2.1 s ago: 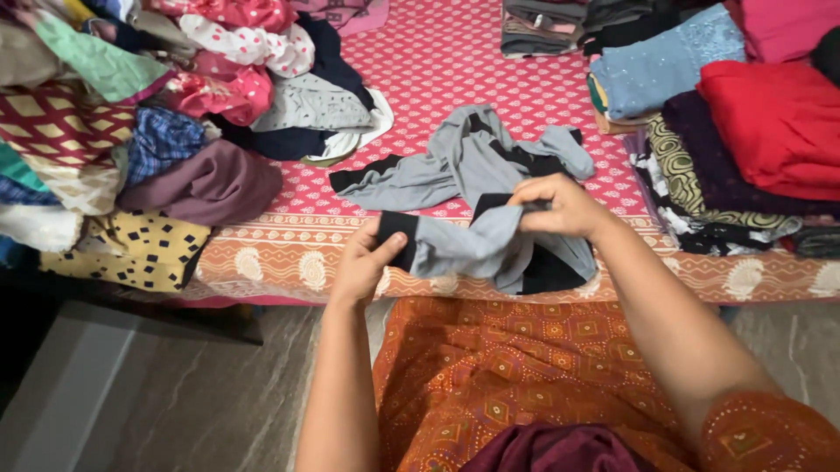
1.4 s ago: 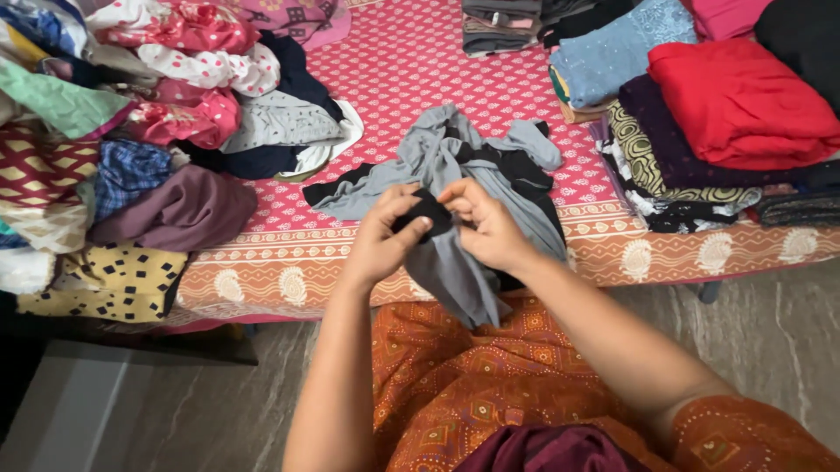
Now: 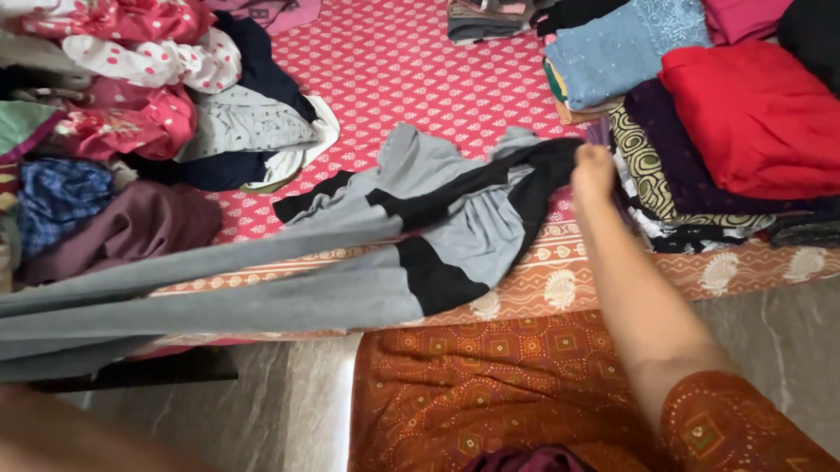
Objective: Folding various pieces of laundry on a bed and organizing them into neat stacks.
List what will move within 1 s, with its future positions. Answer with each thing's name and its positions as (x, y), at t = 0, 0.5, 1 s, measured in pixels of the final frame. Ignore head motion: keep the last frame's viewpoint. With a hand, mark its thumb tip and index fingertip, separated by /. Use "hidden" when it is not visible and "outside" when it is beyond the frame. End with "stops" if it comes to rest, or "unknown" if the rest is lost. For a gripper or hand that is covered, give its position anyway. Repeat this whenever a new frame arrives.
grey and black hoodie: (427, 223) (421, 232) (415, 242)
right hand: (581, 147)/(578, 152) (568, 181)/(568, 164) (601, 180)/(610, 161)

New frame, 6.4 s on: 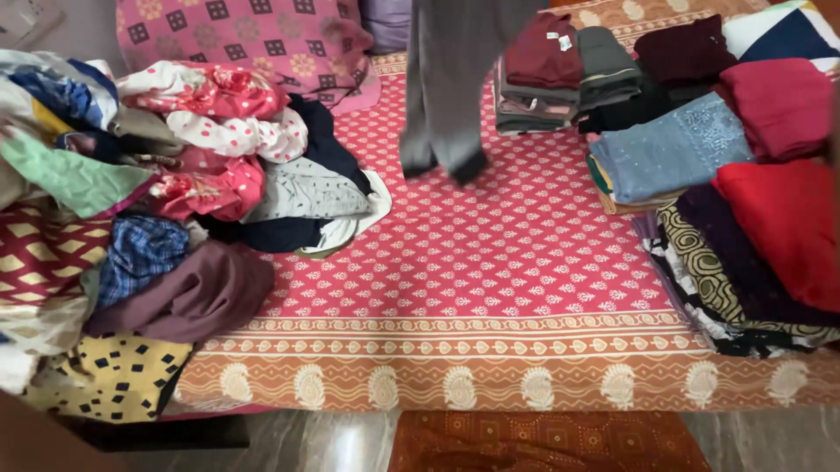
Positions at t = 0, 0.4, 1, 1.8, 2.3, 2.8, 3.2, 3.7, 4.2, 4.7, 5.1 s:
grey and black hoodie: hidden (487, 225) (496, 264) (478, 271) (474, 266) (475, 276) (472, 271) (475, 273) (474, 276) (486, 269) (499, 258)

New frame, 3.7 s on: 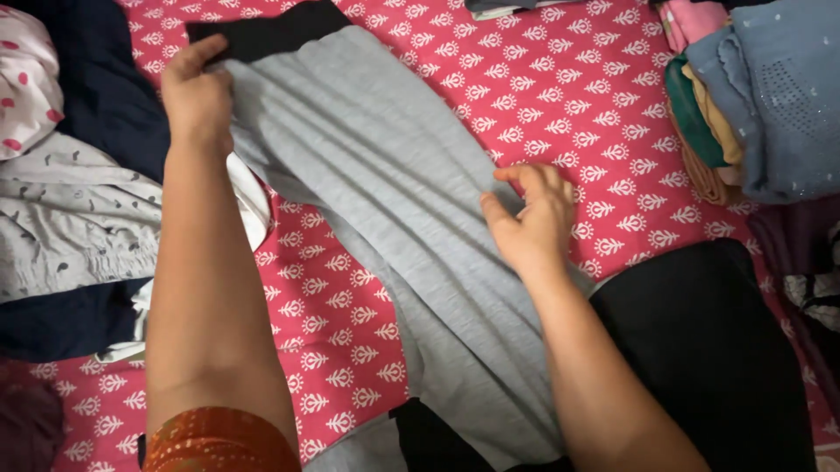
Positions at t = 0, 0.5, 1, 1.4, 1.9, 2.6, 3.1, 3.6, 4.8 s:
grey and black hoodie: (479, 334) (479, 341) (501, 333) (528, 324) (518, 313) (500, 307) (510, 312) (507, 309) (488, 292)
left hand: (232, 74)/(227, 41) (266, 125)/(216, 86) (378, 218)/(357, 176) (408, 255)/(412, 213) (373, 204)/(357, 170) (373, 212)/(306, 149) (378, 215)/(335, 151) (359, 207)/(310, 156) (391, 284)/(401, 271)
right hand: (486, 196)/(501, 178) (479, 209)/(495, 185) (494, 177)/(517, 155) (370, 44)/(394, 50) (360, 43)/(367, 38) unknown

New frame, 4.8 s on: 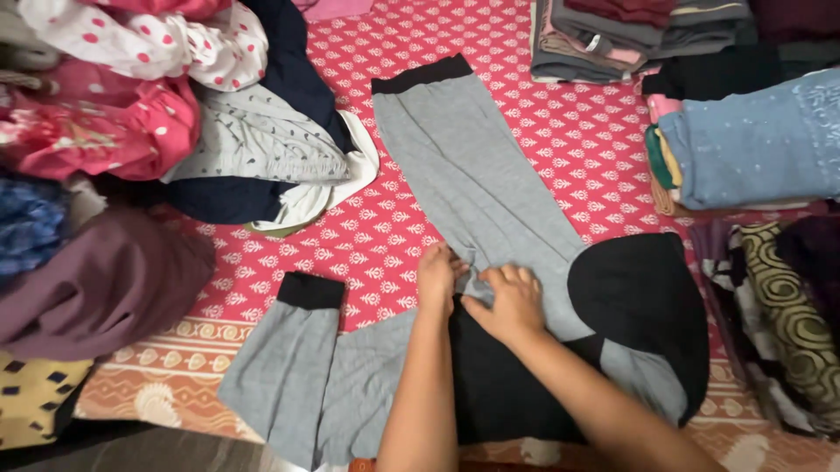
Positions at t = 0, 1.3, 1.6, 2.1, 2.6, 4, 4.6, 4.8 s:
grey and black hoodie: (518, 256) (503, 275) (498, 276) (510, 302) (520, 288) (510, 287) (508, 295) (500, 291)
left hand: (445, 247)/(452, 243) (414, 256)/(408, 250) (439, 285)/(417, 269) (418, 342)/(397, 328) (451, 299)/(431, 289) (479, 276)/(501, 277) (487, 266)/(462, 262) (469, 245)/(463, 225)
right hand: (465, 300)/(479, 279) (459, 330)/(459, 321) (529, 351)/(531, 327) (597, 360)/(622, 317) (611, 334)/(626, 308) (623, 332)/(626, 314) (602, 350)/(605, 340) (597, 358)/(593, 349)

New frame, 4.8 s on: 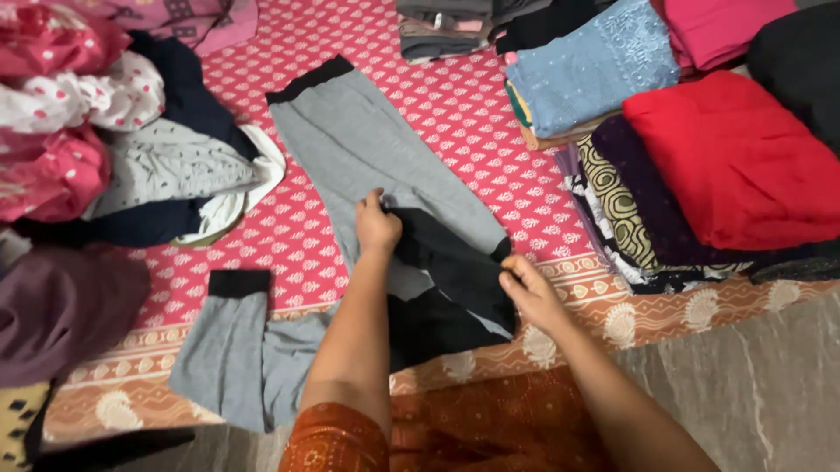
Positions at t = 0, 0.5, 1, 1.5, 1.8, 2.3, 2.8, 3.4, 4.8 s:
grey and black hoodie: (417, 243) (412, 243) (401, 254) (420, 261) (429, 254) (409, 242) (406, 251) stops
left hand: (388, 211)/(380, 195) (365, 158)/(369, 159) (353, 191)/(351, 170) (419, 196)/(409, 206) (482, 174)/(460, 179) (371, 145)/(349, 133) (377, 192)/(358, 185) (373, 177)/(372, 166) (352, 174)/(338, 175)
right hand: (502, 277)/(499, 271) (523, 257)/(517, 247) (506, 270)/(494, 237) (505, 272)/(500, 248) (509, 264)/(502, 236) (504, 264)/(506, 264) (514, 263)/(518, 271) (508, 279)/(509, 267) (505, 280)/(518, 280)

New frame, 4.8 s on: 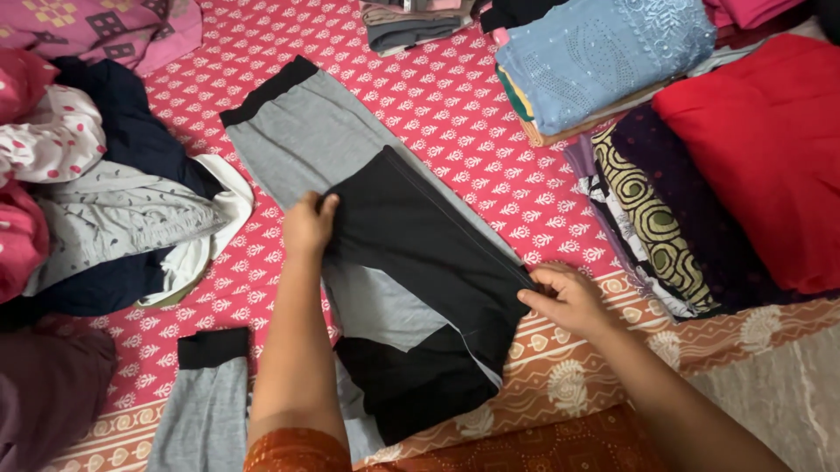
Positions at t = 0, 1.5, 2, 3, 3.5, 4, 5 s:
grey and black hoodie: (400, 275) (389, 261) (406, 252) (332, 424) (377, 321) outside (376, 267)
left hand: (333, 195)/(319, 198) (431, 330)/(412, 299) (228, 374)/(177, 380) (200, 378)/(185, 319) (307, 325)/(276, 324) (371, 433)/(359, 434) outside
right hand: (521, 296)/(536, 293) (508, 280)/(501, 255) (542, 265)/(548, 245) unknown

